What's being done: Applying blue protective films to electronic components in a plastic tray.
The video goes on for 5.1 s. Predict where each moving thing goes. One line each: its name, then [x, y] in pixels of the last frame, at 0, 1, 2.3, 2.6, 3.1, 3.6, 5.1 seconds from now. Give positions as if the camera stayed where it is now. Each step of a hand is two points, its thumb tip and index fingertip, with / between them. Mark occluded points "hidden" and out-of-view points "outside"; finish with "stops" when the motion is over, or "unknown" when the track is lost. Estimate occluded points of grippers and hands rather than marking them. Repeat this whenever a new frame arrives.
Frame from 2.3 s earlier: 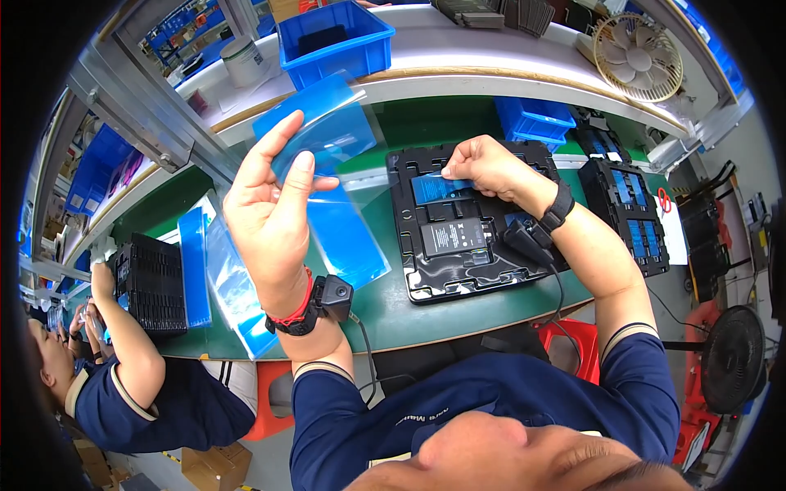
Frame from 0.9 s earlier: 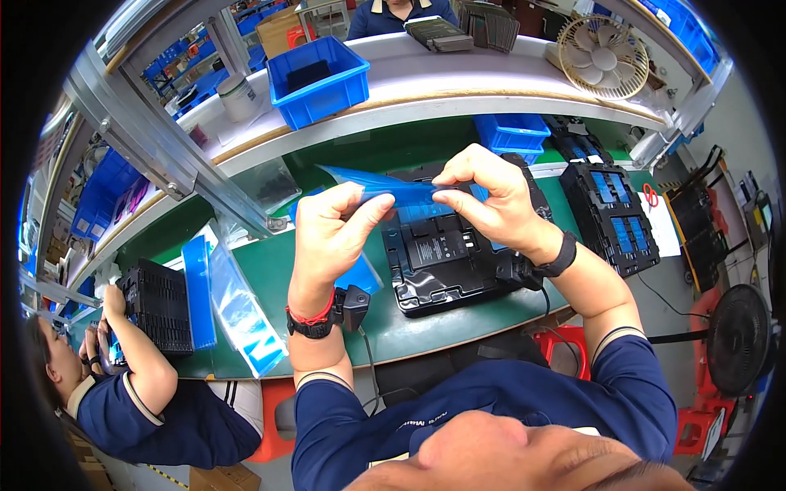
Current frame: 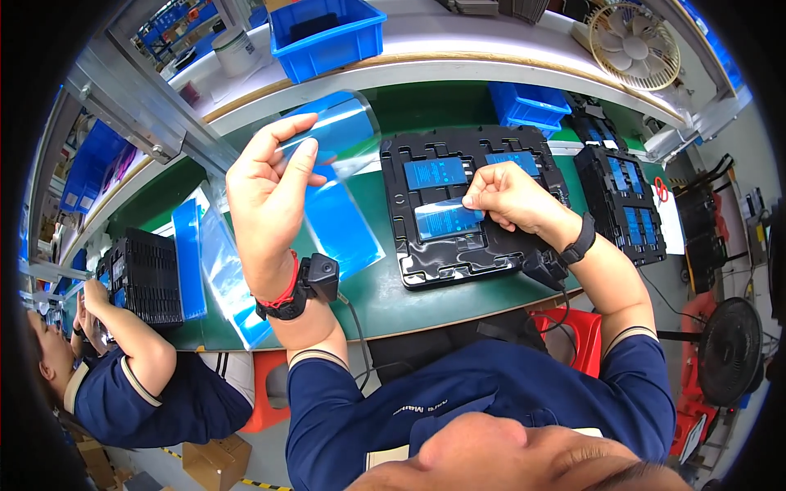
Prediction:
clear backing sheet with blue films: [329, 137] [335, 140] [331, 129] [338, 130] [341, 130] [395, 153] [376, 132]
black plastic tray of batteries: [474, 204] [474, 204] [596, 175] [638, 205] [626, 201] [635, 202] [635, 202]
blue protective film: [434, 172] [434, 172] [576, 131] [624, 179] [611, 172] [626, 174] [626, 174]
blue protective film: [447, 218] [443, 220] [564, 162] [646, 231] [627, 224] [637, 226] [637, 226]
blue protective film: [511, 162] [511, 162] [635, 177] [643, 181] [632, 177] [642, 178] [642, 178]
blue protective film: hidden hidden [626, 210] [662, 229] [644, 226] [653, 227] [653, 227]
left hand: [311, 143]/[311, 116] [318, 142]/[315, 116] [304, 139]/[301, 121] [311, 138]/[310, 120] [318, 136]/[317, 119] [366, 148]/[369, 138] [350, 146]/[350, 125]
right hand: [465, 202]/[472, 204] [468, 205]/[476, 185] [653, 227]/[656, 206] [657, 249]/[666, 247] [629, 248]/[646, 258] [537, 176]/[545, 137] [515, 153]/[524, 155]

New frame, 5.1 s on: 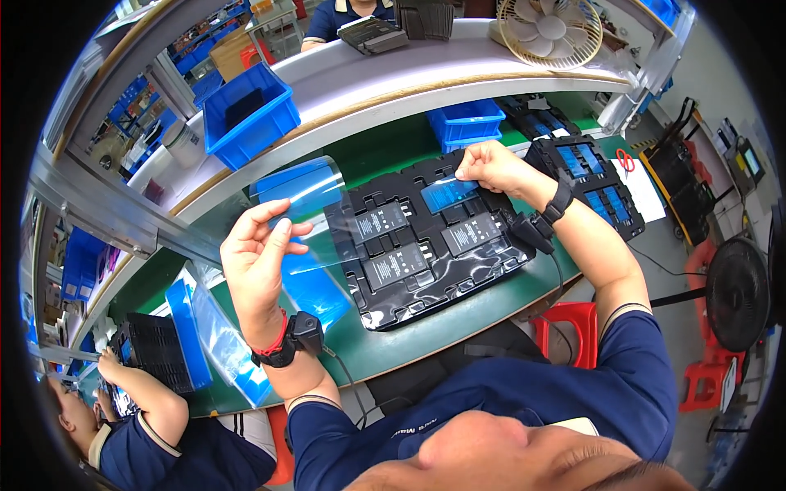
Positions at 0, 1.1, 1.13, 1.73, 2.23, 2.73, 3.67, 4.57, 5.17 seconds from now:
clear backing sheet with blue films: [307, 203] [319, 208] [324, 206] [364, 227] [303, 200] [309, 197] [329, 201] [313, 246] [249, 214]
blue protective film: hidden hidden hidden [389, 228] [473, 228] [471, 233] [464, 236] stops
blue protective film: hidden hidden hidden hidden hidden hidden hidden [375, 161] [381, 186]
left hand: [287, 221]/[285, 202] [306, 228]/[308, 208] [309, 229]/[310, 203] [360, 239]/[356, 236] [283, 227]/[281, 207] [290, 224]/[289, 203] [313, 227]/[296, 180] [289, 232]/[287, 220] [233, 229]/[232, 206]
right hand: [456, 176]/[466, 175] [428, 187]/[428, 145] [419, 196]/[416, 150] [428, 225]/[425, 212] [488, 210]/[497, 213] [483, 219]/[493, 218] [457, 226]/[464, 181] [401, 166]/[407, 167] [395, 176]/[406, 179]

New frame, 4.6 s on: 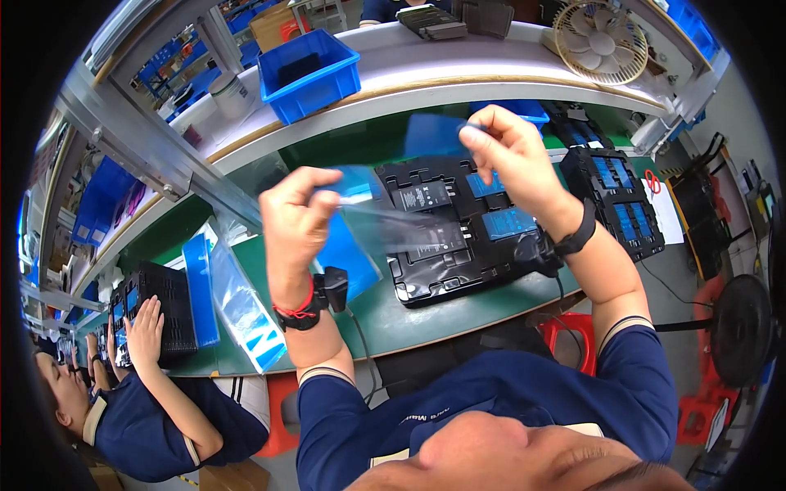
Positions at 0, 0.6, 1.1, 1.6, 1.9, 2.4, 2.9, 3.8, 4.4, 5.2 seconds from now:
clear backing sheet with blue films: [362, 206] [299, 166] [376, 192] [337, 191] [322, 210] [336, 209] [337, 228] [310, 252] [311, 245] [321, 252]
black plastic tray of batteries: [619, 199] [619, 199] [619, 199] [619, 199] [619, 199] [619, 199] [620, 200] [629, 171] [637, 179] [624, 195]
blue protective film: [604, 173] [604, 173] [604, 173] [604, 173] [604, 173] [604, 173] [600, 174] [625, 159] [626, 164] [613, 170]
blue protective film: [625, 222] [625, 222] [625, 222] [625, 222] [625, 222] [625, 222] [621, 219] [643, 206] [658, 198] [633, 211]
blue protective film: [435, 135] [428, 164] [417, 189] hidden hidden hidden hidden hidden hidden hidden
blue protective film: [641, 220] [641, 220] [641, 220] [641, 220] [641, 220] [641, 220] [641, 221] [656, 208] [666, 199] [647, 216]
left hand: [343, 187]/[337, 178] [279, 179]/[281, 157] [396, 205]/[388, 207] [326, 197]/[321, 192] [326, 228]/[307, 236] [333, 222]/[326, 219] [331, 244]/[330, 241] [306, 265]/[305, 260] [307, 262]/[305, 258] [305, 272]/[303, 267]
right hand: [460, 144]/[464, 147] [443, 157]/[453, 161] [448, 200]/[448, 173] [506, 239]/[516, 222] [502, 247]/[514, 224] [510, 249]/[523, 224] [596, 249]/[612, 234] [649, 219]/[656, 199] [659, 222]/[657, 206] [608, 241]/[620, 222]

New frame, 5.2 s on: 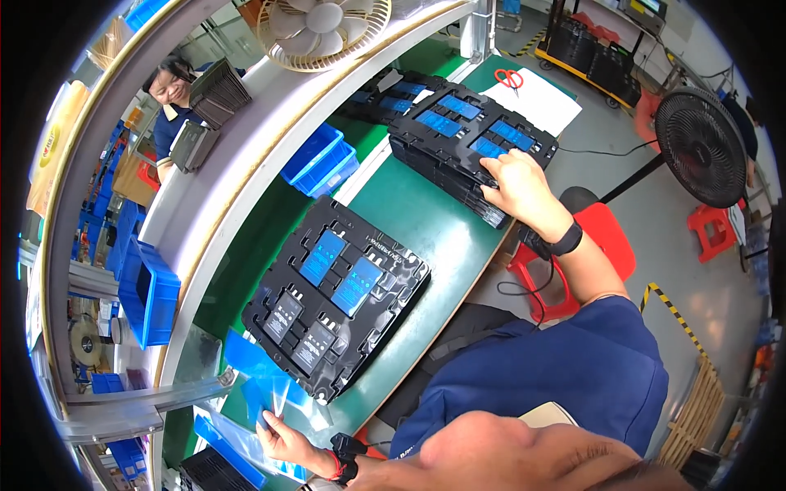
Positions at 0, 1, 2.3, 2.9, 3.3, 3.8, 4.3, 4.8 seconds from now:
clear backing sheet with blue films: [264, 390] [264, 395] [173, 444] [181, 402] [217, 366] [240, 343] [232, 342] [236, 332]
black plastic tray of batteries: [473, 133] [472, 115] [327, 290] [326, 302] stops
blue protective film: [438, 123] [456, 105] [280, 300] [275, 321] stops
blue protective film: [488, 149] [506, 126] [311, 330] [310, 348] stops
blue protective film: [459, 107] [470, 98] [319, 252] [302, 282] stops
blue protective film: [511, 135] hidden [365, 267] [357, 287] stops
left hand: [264, 413]/[262, 408] [264, 415]/[261, 409] [193, 460]/[186, 450] [191, 425]/[186, 415] [223, 380]/[220, 373] [244, 351]/[234, 339] [217, 372]/[206, 330] [247, 348]/[210, 326]
right hand: [485, 193]/[485, 165] [523, 148]/[524, 142] [418, 269]/[389, 266] [423, 207]/[417, 190] [394, 214]/[389, 199] [251, 339]/[244, 322] [264, 334]/[266, 318] [262, 327]/[252, 302]

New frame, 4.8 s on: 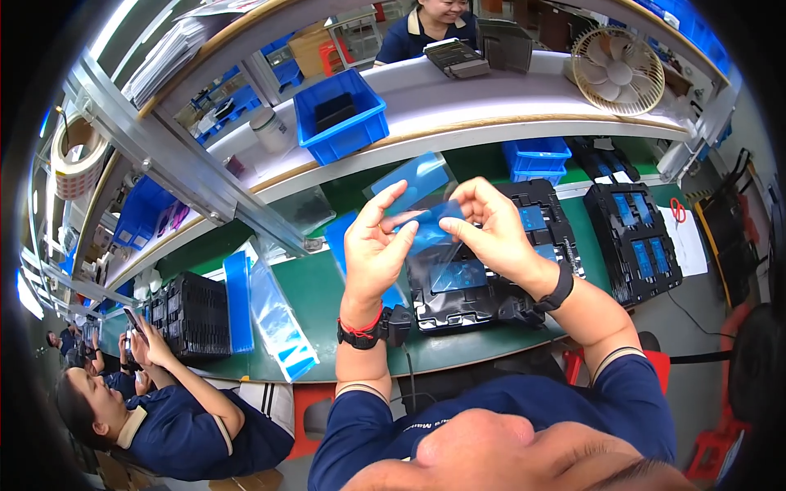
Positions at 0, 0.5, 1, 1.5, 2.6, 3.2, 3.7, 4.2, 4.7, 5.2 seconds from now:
clear backing sheet with blue films: [418, 209] [419, 200] [385, 200] [388, 195] [411, 205] [426, 207] [397, 199] [401, 204] [405, 201] [404, 198]
blue protective film: [532, 218] [532, 218] [532, 218] [515, 218] [535, 166] [443, 243] stops
left hand: [418, 227]/[400, 184] [417, 219]/[354, 166] [375, 216]/[384, 202] [379, 215]/[389, 202] [402, 210]/[397, 182] [421, 217]/[407, 173] [399, 216]/[359, 164] stops
right hand: [443, 224]/[451, 200] [488, 206]/[492, 163] [517, 224]/[509, 210] [528, 236]/[525, 223] [548, 169]/[551, 170] [473, 262]/[468, 250] [547, 235]/[543, 221] [553, 274]/[554, 267] [531, 267]/[530, 250] [542, 258]/[540, 248]

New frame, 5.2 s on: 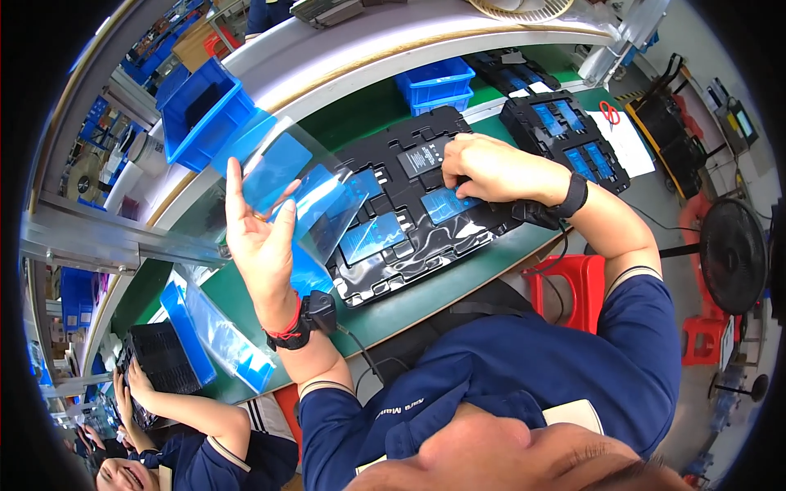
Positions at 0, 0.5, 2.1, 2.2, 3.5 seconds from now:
clear backing sheet with blue films: [285, 178] [283, 171] [309, 167] [310, 169] [290, 174]
blue protective film: [448, 203] [450, 199] [450, 206] [451, 204] [420, 236]
left hand: [291, 202]/[234, 158] [291, 202]/[273, 166] [312, 184]/[304, 150] [313, 183]/[303, 147] [287, 186]/[213, 155]
right hand: [465, 193]/[460, 182] [489, 207]/[485, 196] [483, 175]/[480, 157] [484, 174]/[481, 158] [475, 183]/[480, 178]

